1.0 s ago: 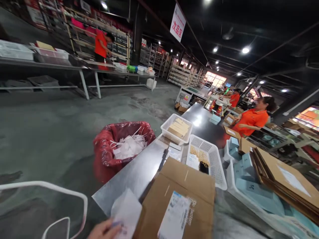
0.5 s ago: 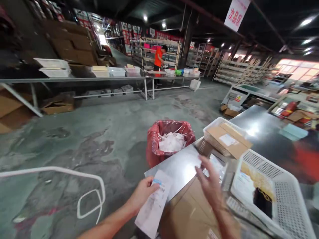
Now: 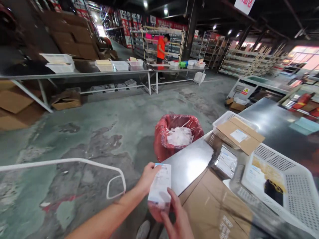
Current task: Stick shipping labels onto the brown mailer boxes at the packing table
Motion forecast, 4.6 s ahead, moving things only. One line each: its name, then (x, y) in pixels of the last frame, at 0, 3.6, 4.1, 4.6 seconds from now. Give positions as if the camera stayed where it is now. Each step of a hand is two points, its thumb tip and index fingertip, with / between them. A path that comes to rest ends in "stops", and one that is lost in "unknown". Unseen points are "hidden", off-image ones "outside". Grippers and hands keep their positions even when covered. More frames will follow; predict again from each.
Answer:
white label backing strip: (159, 193) (166, 231) (163, 207) (175, 237)
white printed shipping label: (161, 181) (188, 209) (214, 219) outside
right hand: (165, 212)/(169, 189) (184, 206)/(183, 202) (230, 214)/(226, 229) (200, 233)/outside

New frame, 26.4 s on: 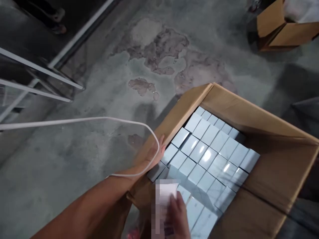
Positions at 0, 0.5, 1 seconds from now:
white printed shipping label: hidden (181, 165) (201, 139)

